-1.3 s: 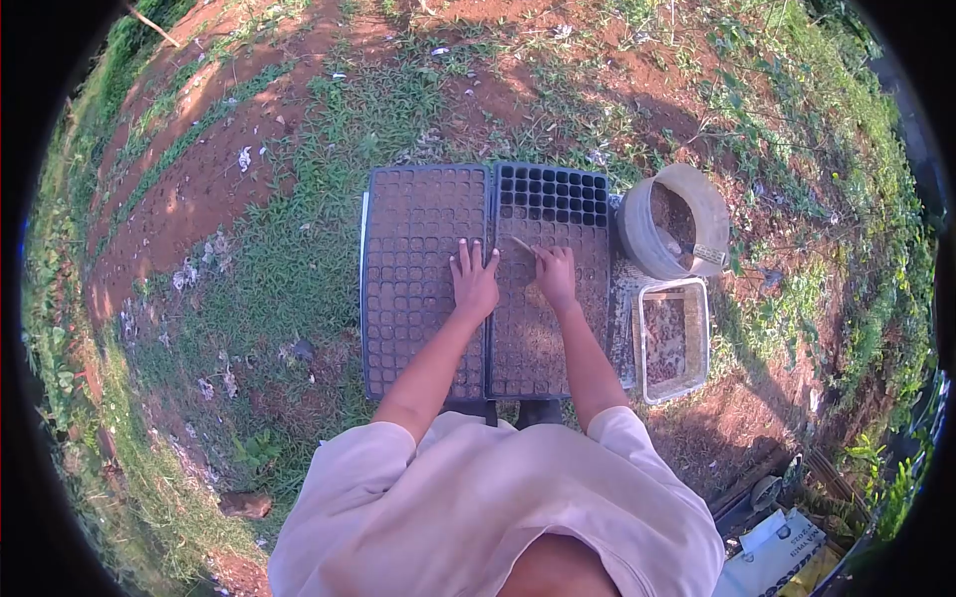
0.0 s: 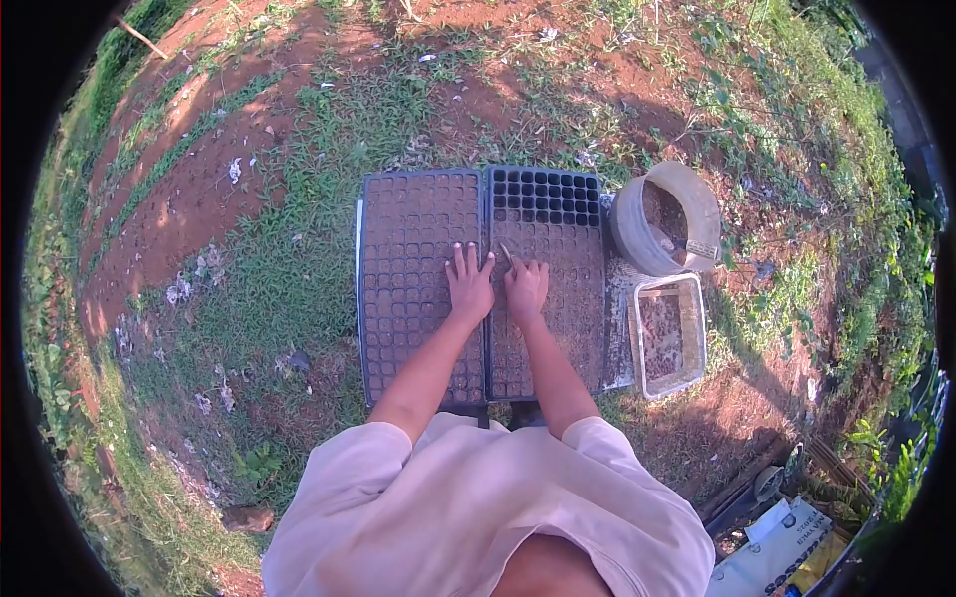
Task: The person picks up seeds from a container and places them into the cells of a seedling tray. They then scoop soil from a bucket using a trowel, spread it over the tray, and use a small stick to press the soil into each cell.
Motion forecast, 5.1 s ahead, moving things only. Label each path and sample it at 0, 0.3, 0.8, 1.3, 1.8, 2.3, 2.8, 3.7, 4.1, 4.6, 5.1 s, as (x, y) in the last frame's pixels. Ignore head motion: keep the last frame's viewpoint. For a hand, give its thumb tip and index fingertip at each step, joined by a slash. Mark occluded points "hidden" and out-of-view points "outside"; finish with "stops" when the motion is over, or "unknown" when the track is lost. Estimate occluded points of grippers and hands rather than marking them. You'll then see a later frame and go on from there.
small wooden stick: (511, 261) (509, 258) (513, 255) (527, 240) (537, 230) (527, 233) stops
left hand: (484, 285)/(491, 255) (484, 284)/(490, 255) (482, 283)/(491, 256) (484, 282)/(490, 255) (488, 260)/(485, 233) stops
right hand: (513, 269)/(516, 256) (510, 268)/(512, 255) (514, 267)/(516, 253) (529, 255)/(526, 240) (520, 230)/(521, 225) (515, 231)/(514, 226) stops

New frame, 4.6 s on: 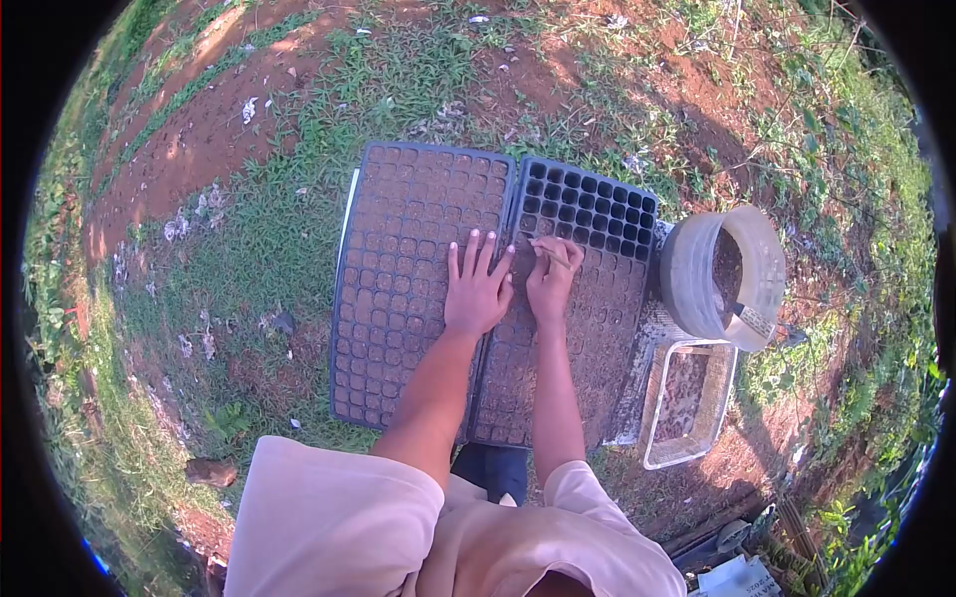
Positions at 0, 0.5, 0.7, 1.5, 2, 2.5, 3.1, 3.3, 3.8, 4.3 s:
small wooden stick: (552, 256) (554, 257) (551, 255) (555, 254) (554, 255) (554, 254) (552, 253) (551, 254) (575, 319) (576, 352)

